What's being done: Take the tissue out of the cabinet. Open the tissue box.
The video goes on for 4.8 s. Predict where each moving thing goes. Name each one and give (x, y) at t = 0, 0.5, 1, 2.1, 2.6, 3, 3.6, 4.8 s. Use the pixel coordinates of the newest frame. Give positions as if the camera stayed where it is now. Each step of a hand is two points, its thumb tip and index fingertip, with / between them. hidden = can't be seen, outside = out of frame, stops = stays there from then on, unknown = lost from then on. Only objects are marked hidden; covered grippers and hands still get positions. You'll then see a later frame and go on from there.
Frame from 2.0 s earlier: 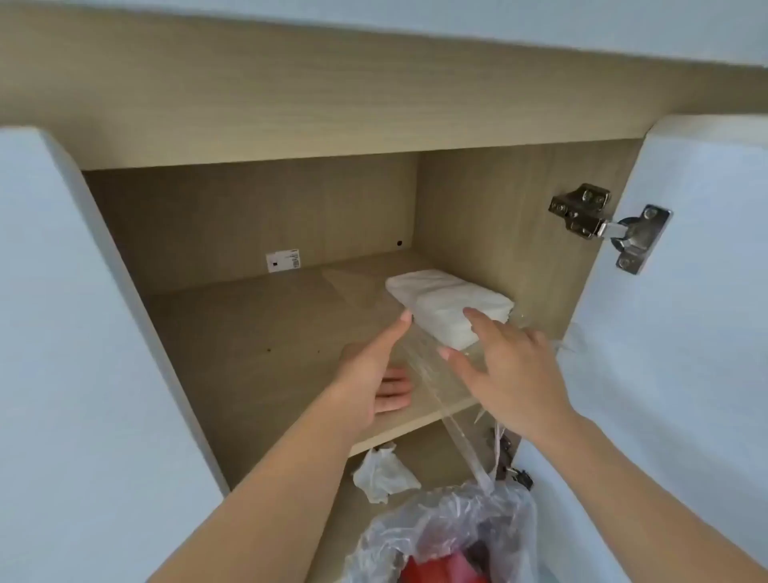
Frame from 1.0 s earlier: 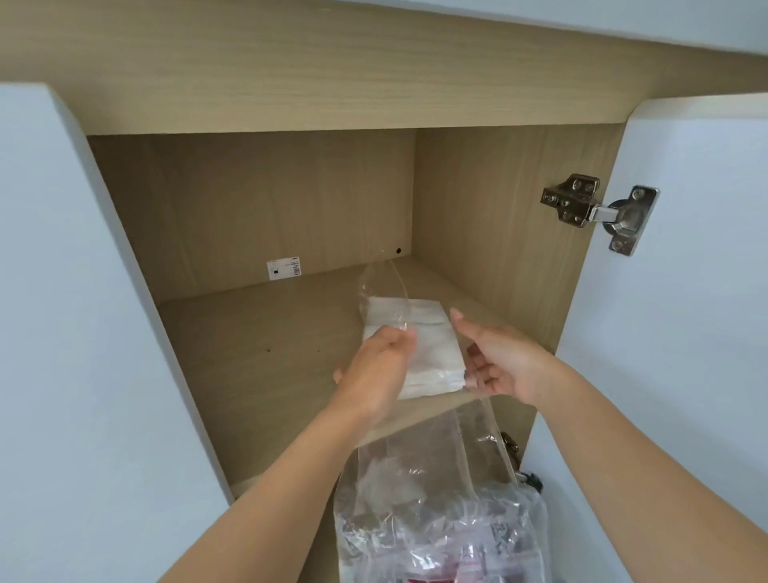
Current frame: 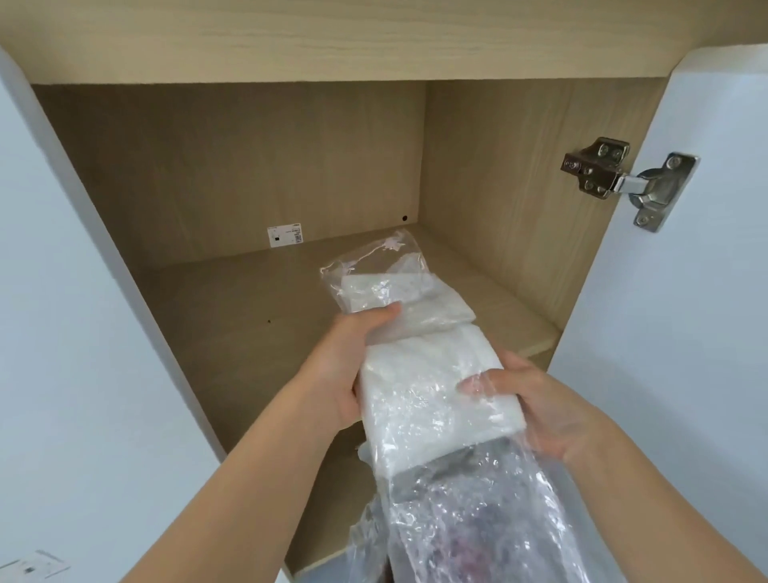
clear plastic bag: (450, 451) (635, 484) hidden hidden outside outside outside outside
white tissue stack: (438, 399) (587, 390) hidden outside outside outside outside outside
white tissue stack: (402, 304) (466, 234) hidden outside outside outside outside outside
left hand: (409, 312)/(416, 320) (463, 286)/(439, 252) unknown
right hand: (462, 388)/(441, 347) (568, 293)/(546, 252) unknown

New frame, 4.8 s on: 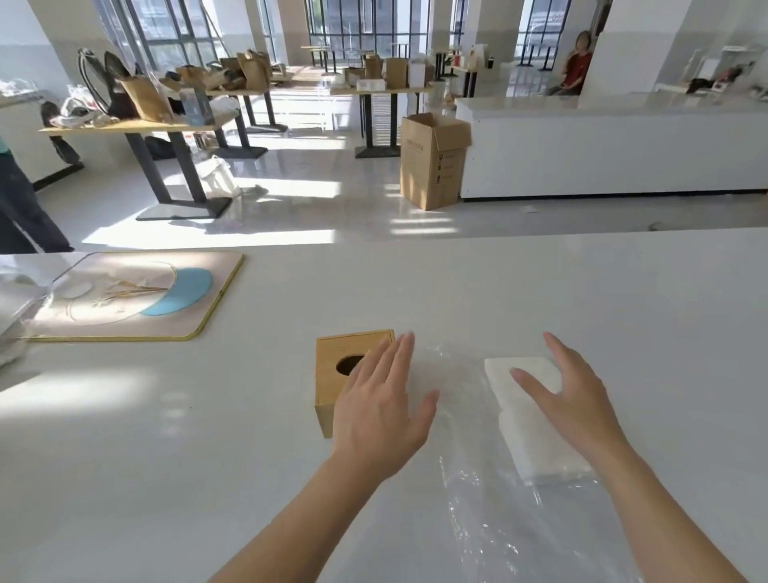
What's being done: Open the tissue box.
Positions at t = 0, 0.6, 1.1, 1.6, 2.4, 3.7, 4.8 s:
wooden tissue box with hinged lid: (346, 379) (346, 379) (346, 379) (341, 402) (341, 406) (345, 402) (331, 399)
left hand: (434, 384)/(408, 335) (323, 391)/(288, 327) (335, 403)/(315, 344) (318, 434)/(303, 370) (319, 410)/(305, 353) (305, 360)/(308, 355) (394, 395)/(371, 340)
right hand: (515, 369)/(544, 332) (360, 395)/(386, 324) (350, 414)/(376, 346) (339, 440)/(353, 373) (334, 418)/(345, 383) (363, 348)/(378, 351) (463, 396)/(490, 329)

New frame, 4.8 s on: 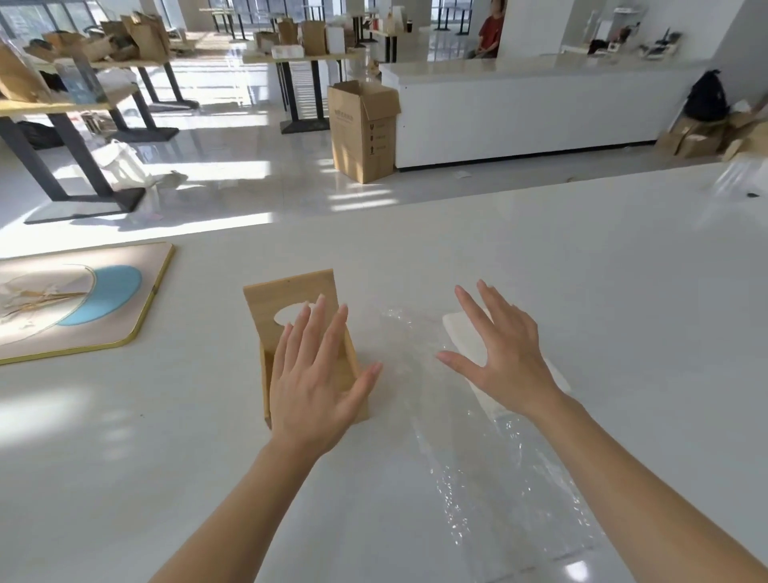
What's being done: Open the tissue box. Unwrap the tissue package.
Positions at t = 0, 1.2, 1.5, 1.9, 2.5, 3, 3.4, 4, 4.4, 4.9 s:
clear plastic bag: (486, 439) (528, 464) (539, 456) (548, 428) (515, 436) (504, 443) (506, 438) (522, 445) (519, 426) (521, 405)
white tissue stack: (528, 385) (528, 385) (528, 385) (528, 385) (528, 385) (530, 380) (524, 379) (519, 386) (572, 401) (681, 434)
left hand: (376, 358)/(344, 309) (513, 488)/(530, 474) (562, 409)/(554, 412) (584, 385)/(581, 387) (609, 485)/(611, 474) (488, 355)/(483, 338) (485, 366)/(482, 354) (474, 361)/(469, 335) (474, 357)/(466, 330) (476, 355)/(465, 331)
right hand: (440, 350)/(457, 283) (605, 418)/(634, 361) (624, 409)/(646, 364) (590, 467)/(576, 461) (560, 398)/(559, 397) (547, 388)/(555, 399) (527, 371)/(530, 384) (527, 383)/(528, 386) (583, 395)/(577, 388) (697, 429)/(692, 419)

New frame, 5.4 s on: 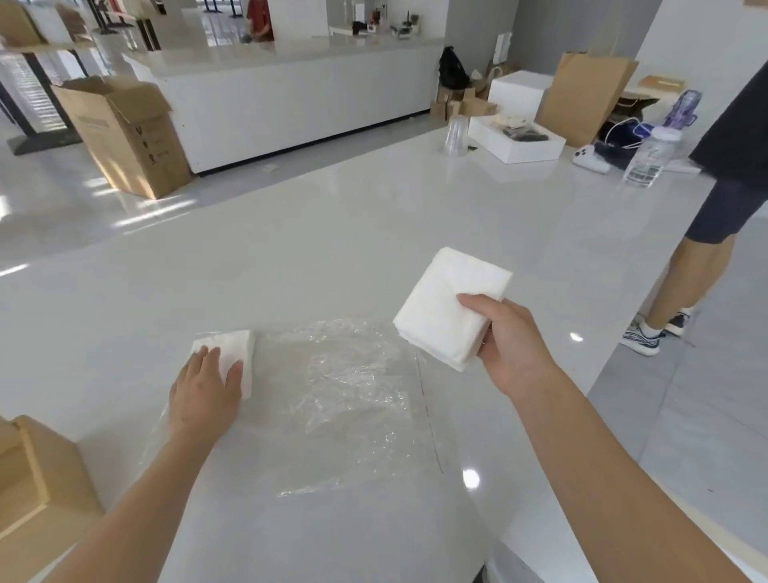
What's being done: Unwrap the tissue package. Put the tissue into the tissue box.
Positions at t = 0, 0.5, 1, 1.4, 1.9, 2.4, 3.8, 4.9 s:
white tissue stack: (452, 307) (186, 360) outside outside outside outside outside outside
left hand: (233, 367)/(213, 355) (174, 383)/(202, 401) outside/(4, 451) outside outside outside outside outside
right hand: (459, 299)/(455, 288) (255, 331)/(253, 321) (3, 422)/(15, 404) outside outside outside/(17, 482) outside (19, 481)/(12, 478)

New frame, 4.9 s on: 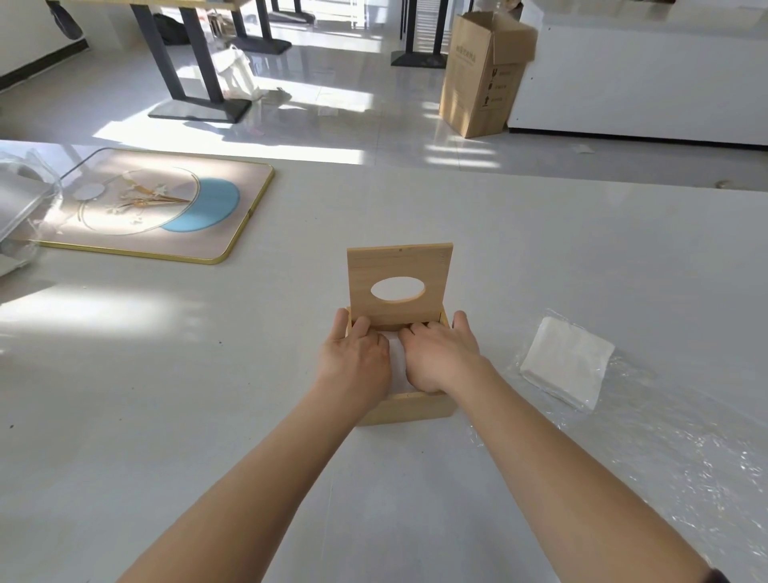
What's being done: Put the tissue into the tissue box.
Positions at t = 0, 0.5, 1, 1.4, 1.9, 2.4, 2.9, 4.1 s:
clear plastic bag: (654, 451) (654, 451) (654, 451) (654, 451) (654, 451) (654, 451) (654, 451) (642, 465)
white tissue stack: (397, 361) (394, 363) (390, 363) (412, 365) stops
left hand: (375, 348)/(374, 341) (360, 340)/(354, 328) (367, 344)/(344, 338) (371, 338)/(344, 317) (488, 334)/(447, 264) (701, 444)/(654, 360) outside/(745, 407) (534, 354)/(521, 338)
right hand: (419, 351)/(406, 341) (436, 351)/(425, 349) (413, 342)/(414, 343) (454, 328)/(451, 338) (607, 356)/(650, 300) outside outside (625, 417)/(624, 363)

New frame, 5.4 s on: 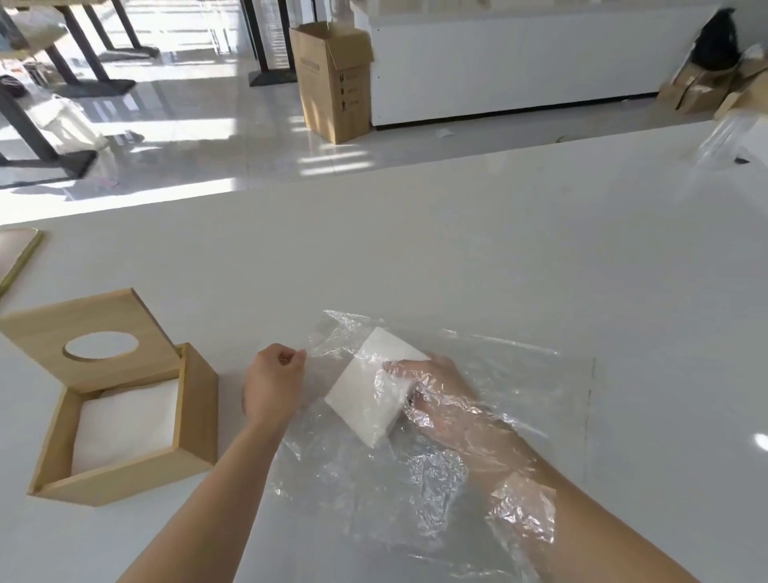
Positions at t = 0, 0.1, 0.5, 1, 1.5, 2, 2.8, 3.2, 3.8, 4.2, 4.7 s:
clear plastic bag: (438, 439) (424, 441) (406, 410) (414, 408) (435, 417) stops
white tissue stack: (390, 388) (394, 391) (505, 403) (671, 428) (571, 391) (253, 407) (77, 417) (108, 411) (113, 416) (117, 422) (118, 420)
left hand: (297, 348)/(301, 362) (293, 350)/(297, 362) (294, 351)/(295, 360) (307, 344)/(292, 359) (331, 332)/(324, 328) (227, 420)/(264, 394) (25, 398)/outside (64, 394)/(48, 381) (71, 391)/(65, 379) (78, 404)/(70, 382) (98, 436)/(112, 399)

